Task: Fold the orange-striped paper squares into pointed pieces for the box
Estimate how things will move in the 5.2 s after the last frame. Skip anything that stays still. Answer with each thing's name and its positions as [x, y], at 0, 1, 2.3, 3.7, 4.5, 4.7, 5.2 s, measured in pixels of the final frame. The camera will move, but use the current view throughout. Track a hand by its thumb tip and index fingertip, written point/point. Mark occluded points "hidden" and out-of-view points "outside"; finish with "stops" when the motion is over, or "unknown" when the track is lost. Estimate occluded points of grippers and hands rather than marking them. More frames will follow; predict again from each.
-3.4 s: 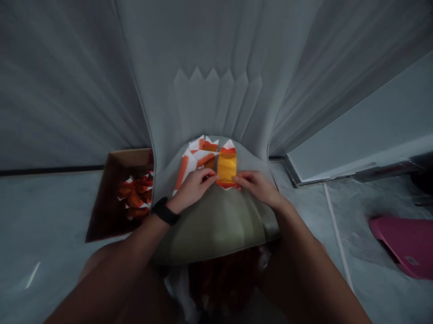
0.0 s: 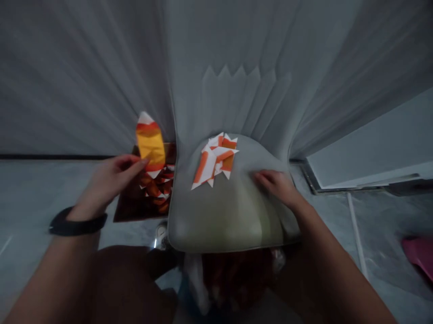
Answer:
orange and gold folded paper: [227, 163] [228, 161] [230, 296] [205, 310] [233, 307] [235, 296] [235, 285]
right hand: [254, 174]/[257, 184] [227, 168]/[228, 172] outside/[227, 300] outside/[192, 315] [238, 317]/[223, 297] [241, 302]/[232, 271] [238, 288]/[237, 260]

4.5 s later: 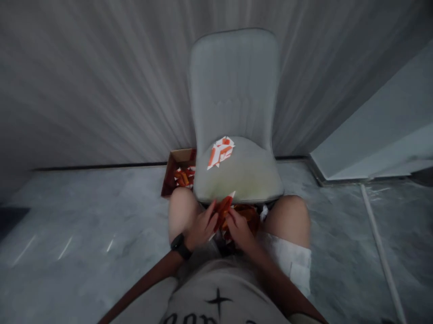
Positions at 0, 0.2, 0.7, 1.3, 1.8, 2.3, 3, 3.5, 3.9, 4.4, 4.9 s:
orange and gold folded paper: [223, 210] [225, 208] [227, 208] [231, 210] [230, 212] [234, 206] [232, 198] [233, 196] [232, 195] [228, 194] [200, 179]
left hand: [217, 217]/[218, 199] [222, 218]/[223, 200] [224, 211]/[226, 206] [226, 206]/[226, 210] [226, 206]/[224, 212] [229, 194]/[230, 197] [225, 187]/[226, 191] [230, 202]/[229, 207] [228, 200]/[226, 205] [225, 201]/[222, 207] [194, 185]/[195, 190]
right hand: [226, 214]/[220, 211] [229, 212]/[227, 206] [229, 211]/[230, 201] [238, 206]/[235, 200] [238, 205]/[236, 209] [240, 196]/[237, 199] [240, 201]/[238, 208] [242, 199]/[241, 209] [241, 200]/[239, 207] [236, 203]/[237, 212] [236, 197]/[237, 203]

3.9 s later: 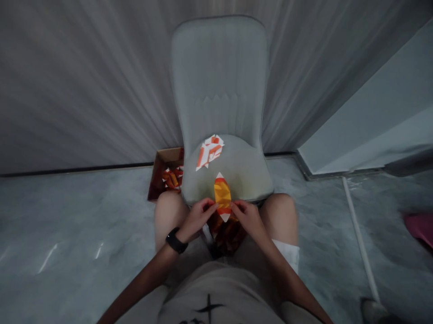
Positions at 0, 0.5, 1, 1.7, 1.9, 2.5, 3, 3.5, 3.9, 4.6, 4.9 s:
orange and gold folded paper: [223, 197] [219, 196] [188, 182] [164, 175] hidden hidden hidden hidden hidden hidden hidden
orange and gold folded paper: [202, 157] [202, 157] [202, 157] [202, 157] [202, 157] [202, 157] [224, 167] [240, 147] [228, 150] [226, 159] [222, 160]
left hand: [218, 204]/[217, 208] [215, 205]/[212, 210] [182, 190]/[183, 194] [171, 183]/[173, 183] [170, 184]/[172, 183] [169, 182]/[172, 183] [186, 175]/[187, 173] [231, 154]/[226, 153] [226, 150]/[228, 157] unknown
right hand: [232, 202]/[230, 210] [226, 207]/[228, 216] [227, 200]/[228, 206] [233, 177]/[234, 185] [220, 152]/[221, 157] [198, 161]/[210, 154] [222, 166]/[223, 163] [237, 150]/[238, 147] [229, 151]/[226, 152] [225, 158]/[223, 152] [223, 157]/[221, 153]

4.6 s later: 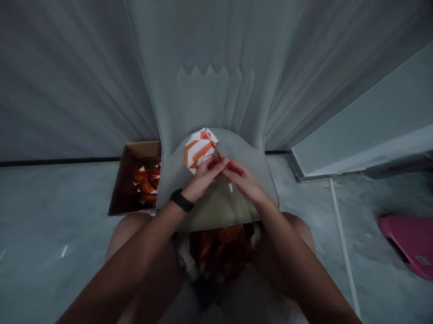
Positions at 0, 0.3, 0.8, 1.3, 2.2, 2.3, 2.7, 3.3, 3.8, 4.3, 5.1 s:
orange and gold folded paper: [223, 168] [217, 167] [217, 161] [219, 161] [220, 164] [221, 166] [220, 164] [218, 160] [219, 157] [221, 155] [207, 149]
right hand: [224, 169]/[220, 157] [220, 166]/[216, 157] [220, 158]/[217, 167] [223, 158]/[222, 170] [225, 156]/[220, 162] [225, 156]/[220, 159] [226, 154]/[219, 162] [224, 158]/[222, 166] [226, 156]/[223, 165] [227, 158]/[225, 164] [227, 157]/[227, 168]

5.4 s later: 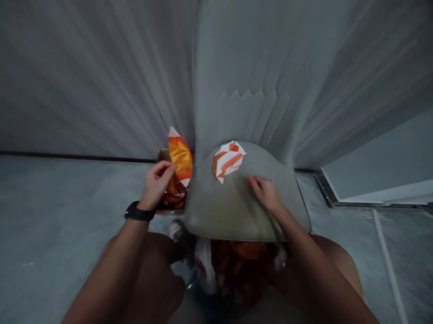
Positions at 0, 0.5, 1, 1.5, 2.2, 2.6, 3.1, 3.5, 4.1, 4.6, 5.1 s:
orange and gold folded paper: [180, 157] [159, 169] hidden hidden hidden hidden hidden hidden hidden hidden hidden
orange and gold folded paper: [231, 163] [231, 163] [231, 163] [229, 159] [246, 178] [240, 176] [242, 181] [240, 183] [241, 178] [245, 179] [249, 184]
left hand: [176, 166]/[177, 170] [154, 175]/[154, 179] [181, 158]/[183, 160] [216, 160]/[218, 164] [246, 181]/[244, 172] [247, 176]/[243, 168] [244, 174]/[242, 170] [241, 176]/[239, 175] [241, 179]/[238, 180] [241, 178]/[238, 181] [244, 181]/[241, 185]
right hand: [249, 177]/[250, 188] [244, 187]/[242, 193] [244, 182]/[241, 188] [223, 157]/[227, 166] [249, 179]/[246, 179] [243, 182]/[238, 177] [243, 181]/[238, 175] [242, 180]/[239, 174] [250, 180]/[245, 178] [252, 175]/[247, 179] [252, 173]/[249, 186]

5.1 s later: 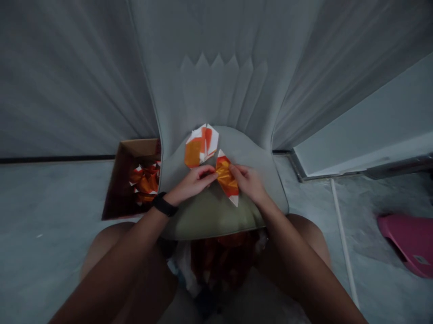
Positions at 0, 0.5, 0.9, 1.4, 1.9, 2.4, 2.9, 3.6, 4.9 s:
orange and gold folded paper: [227, 177] [224, 178] [226, 181] [225, 166] [225, 162] [224, 160] [217, 161] hidden hidden
left hand: [221, 174]/[218, 179] [216, 167]/[215, 172] [219, 166]/[217, 172] [216, 163]/[215, 170] [220, 169]/[219, 175] [218, 167]/[216, 174] [209, 168]/[208, 173] [110, 169]/[120, 173] [229, 169]/[228, 167]
right hand: [229, 165]/[227, 178] [226, 168]/[222, 171] [231, 163]/[228, 175] [232, 166]/[229, 173] [232, 163]/[229, 169] [233, 168]/[232, 177] [239, 166]/[236, 178] [219, 182]/[221, 185] [237, 171]/[238, 164]

